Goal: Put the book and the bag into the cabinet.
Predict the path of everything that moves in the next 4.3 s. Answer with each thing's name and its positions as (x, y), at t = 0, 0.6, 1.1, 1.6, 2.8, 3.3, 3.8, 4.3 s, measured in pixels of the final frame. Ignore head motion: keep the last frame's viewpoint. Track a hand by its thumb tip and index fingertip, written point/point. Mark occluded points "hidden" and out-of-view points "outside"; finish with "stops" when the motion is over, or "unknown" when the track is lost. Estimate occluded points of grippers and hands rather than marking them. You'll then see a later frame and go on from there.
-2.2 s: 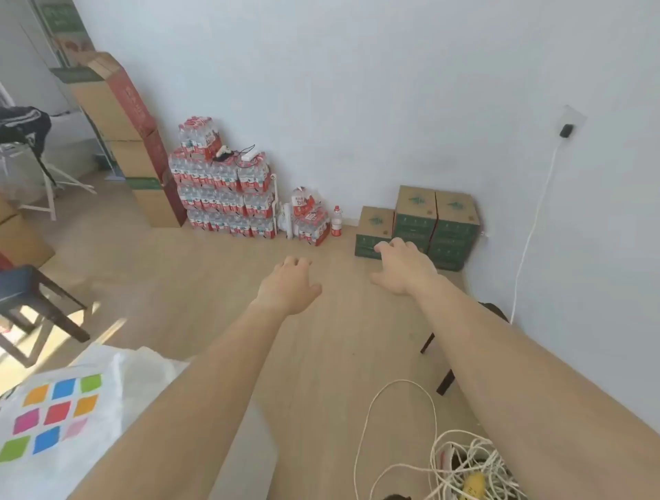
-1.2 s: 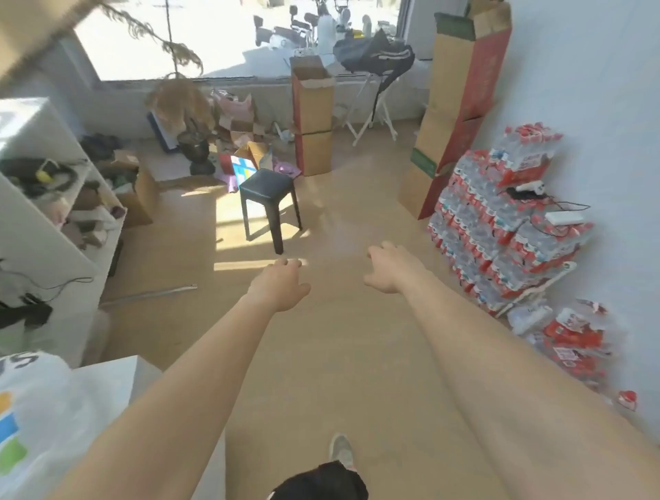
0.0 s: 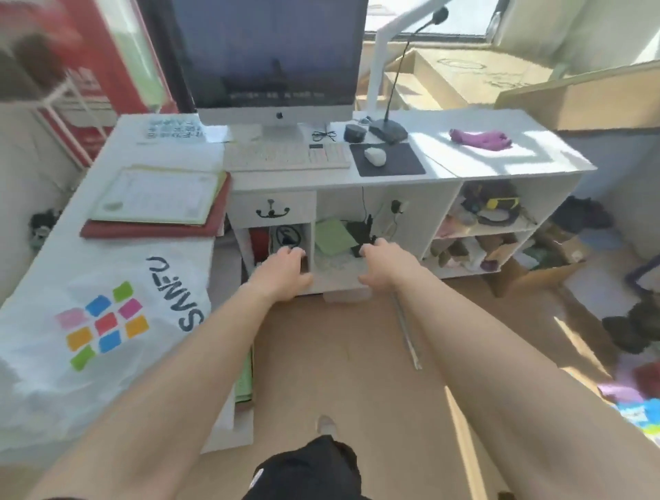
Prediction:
stack of books with green-bordered sheet on top: (160, 201) (160, 201) (160, 201) (160, 201) (185, 219) (209, 230) (228, 238) (282, 237)
left hand: (311, 274)/(302, 253) (186, 191)/(164, 187) (159, 208)/(131, 217) (183, 213)/(160, 221) (210, 222)/(209, 260) (226, 226)/(228, 243) (240, 245)/(238, 271) (286, 243)/(282, 275)
right hand: (362, 276)/(366, 255) (220, 176)/(210, 169) (175, 187)/(152, 187) (190, 191)/(170, 187) (200, 197)/(186, 179) (226, 205)/(215, 189) (248, 208)/(256, 217) (302, 205)/(308, 213)

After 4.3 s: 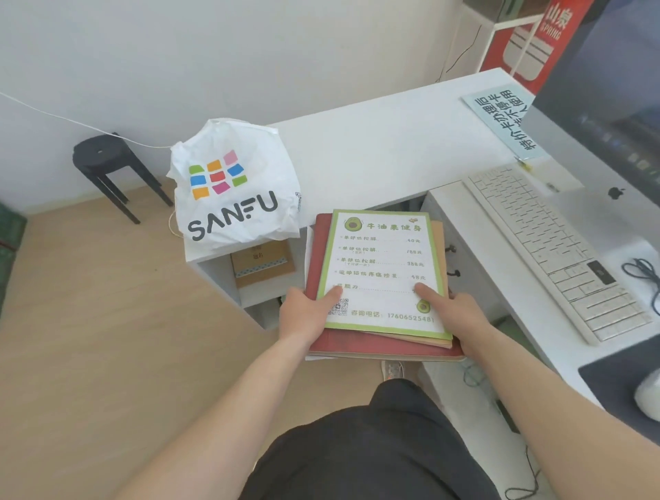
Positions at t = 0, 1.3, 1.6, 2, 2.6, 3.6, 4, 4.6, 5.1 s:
stack of books with green-bordered sheet on top: (382, 281) (339, 237) (334, 226) (340, 244) (347, 235) stops
white SANFU plastic bag: (233, 186) (233, 186) (233, 186) (233, 186) (233, 186) (239, 197) (256, 228) (311, 309) (296, 369)
left hand: (338, 284)/(314, 296) (326, 252)/(310, 262) (323, 243)/(309, 252) (328, 250)/(309, 247) (285, 211)/(262, 203) (227, 200)/(217, 199) (247, 235)/(235, 234) (312, 329)/(297, 320) (290, 402)/(281, 387)
right hand: (413, 288)/(421, 302) (358, 243)/(364, 248) (355, 230)/(365, 235) (364, 253)/(369, 246) (333, 190)/(334, 177) (237, 197)/(267, 189) (257, 232)/(284, 221) (320, 330)/(343, 301) (303, 398)/(332, 366)

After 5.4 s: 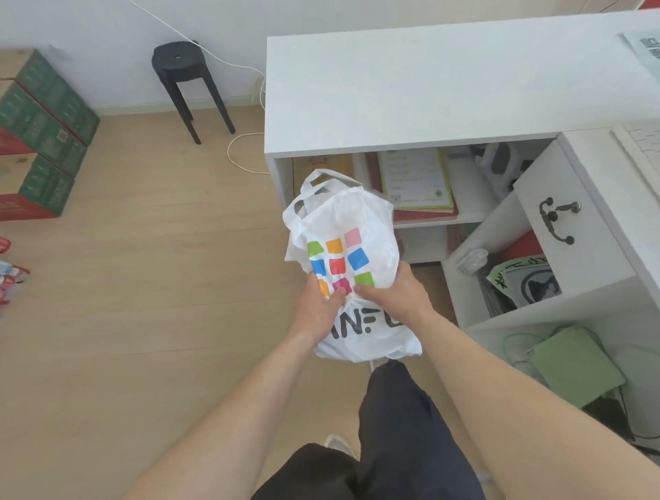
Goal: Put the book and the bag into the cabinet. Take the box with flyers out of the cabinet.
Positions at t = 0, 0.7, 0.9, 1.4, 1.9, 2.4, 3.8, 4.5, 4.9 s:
white SANFU plastic bag: (345, 268) (332, 180) (339, 188) (340, 227) stops
cardboard box of flyers: (366, 252) (366, 252) (366, 252) (366, 252) (366, 252) (363, 242) (426, 172) (360, 27) (360, 44)
left hand: (344, 285)/(336, 273) (334, 179)/(317, 178) (332, 184)/(304, 174) (352, 250)/(341, 240) (346, 266)/(331, 257) (328, 249)/(326, 251) (293, 199)/(305, 208) (272, 46)/(278, 54) (283, 64)/(291, 73)
right hand: (353, 284)/(383, 266) (343, 180)/(358, 178) (356, 188)/(374, 180) (397, 240)/(408, 232) (403, 261)/(411, 255) (395, 243)/(392, 245) (555, 179)/(537, 200) (451, 38)/(438, 56) (439, 54)/(430, 71)

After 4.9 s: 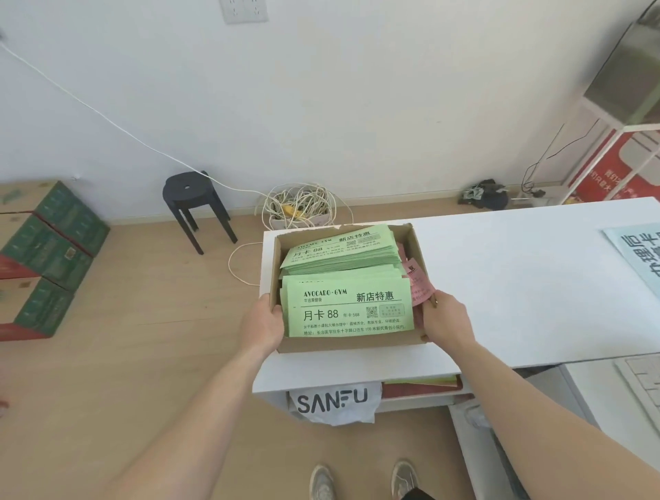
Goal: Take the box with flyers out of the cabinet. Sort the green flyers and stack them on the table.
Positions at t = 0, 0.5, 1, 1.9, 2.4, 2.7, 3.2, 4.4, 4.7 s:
stack of green 88 flyers: (340, 249) (351, 245) (339, 247) (339, 226) (397, 202) (465, 190) (558, 224) (535, 251) (542, 250)
left hand: (274, 306)/(282, 311) (328, 257)/(325, 238) (333, 266)/(337, 250) (313, 251)/(305, 236) (358, 226)/(326, 172) (428, 226)/(433, 200) (521, 232)/(515, 212) (483, 265)/(474, 242) (494, 263)/(488, 243)
right hand: (429, 302)/(421, 315) (396, 231)/(398, 239) (359, 241)/(381, 240) (351, 209)/(361, 209) (407, 183)/(403, 173) (501, 164)/(493, 151) (594, 237)/(600, 219) (565, 282)/(569, 267) (565, 281)/(556, 256)

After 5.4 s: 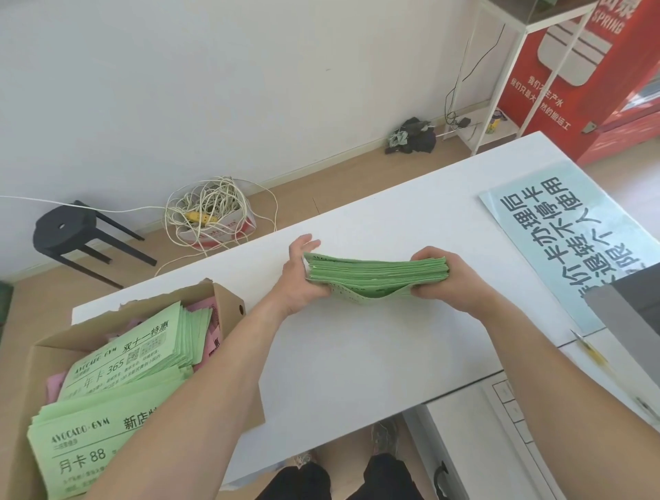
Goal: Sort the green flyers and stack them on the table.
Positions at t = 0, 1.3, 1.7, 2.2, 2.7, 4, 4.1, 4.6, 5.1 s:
stack of green 88 flyers: (375, 274) (370, 251) (354, 239) (352, 237) (359, 238) stops
stack of green 88 flyers: (93, 438) (93, 438) (93, 438) (93, 438) (93, 438) (101, 363) (175, 331) (360, 320) (357, 326)
left hand: (334, 292)/(317, 243) (333, 268)/(321, 252) (330, 250)/(312, 249) (327, 257)/(323, 246) (82, 381)/(80, 361) (55, 384)/(44, 336) (133, 353)/(120, 305) (334, 330)/(323, 313) (311, 341)/(291, 313)
right hand: (416, 292)/(413, 275) (407, 254)/(413, 236) (382, 232)/(393, 225) (375, 240)/(385, 219) (142, 350)/(146, 328) (148, 367)/(148, 328) (222, 336)/(220, 304) (386, 325)/(387, 310) (396, 337)/(401, 323)

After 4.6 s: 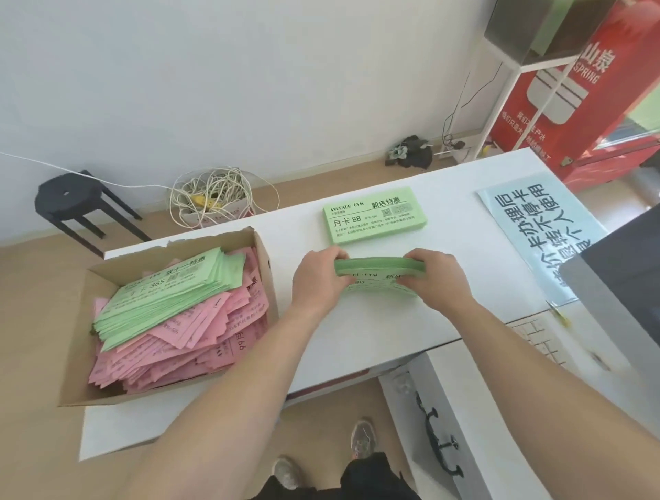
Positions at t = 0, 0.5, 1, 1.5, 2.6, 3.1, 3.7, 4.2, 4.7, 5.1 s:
stack of green 88 flyers: (378, 273) (374, 280) (375, 278) (392, 262) (406, 254) stops
stack of green 365 flyers: (167, 296) (167, 296) (167, 296) (167, 296) (167, 296) (163, 294) (162, 288) (155, 284) (156, 275) (157, 267)
left hand: (356, 280)/(349, 264) (334, 289)/(319, 264) (337, 290)/(327, 270) (360, 274)/(350, 264) (153, 264)/(151, 250) (154, 338)/(150, 283) (148, 310)/(141, 273) (136, 281)/(136, 258) (140, 290)/(142, 268) (141, 288)/(135, 259)
right hand: (399, 279)/(401, 267) (406, 292)/(411, 279) (406, 290)/(410, 275) (426, 260)/(426, 249) (215, 252)/(212, 232) (184, 315)/(179, 269) (159, 286)/(173, 267) (179, 311)/(153, 242) (174, 278)/(160, 247) (175, 260)/(180, 244)

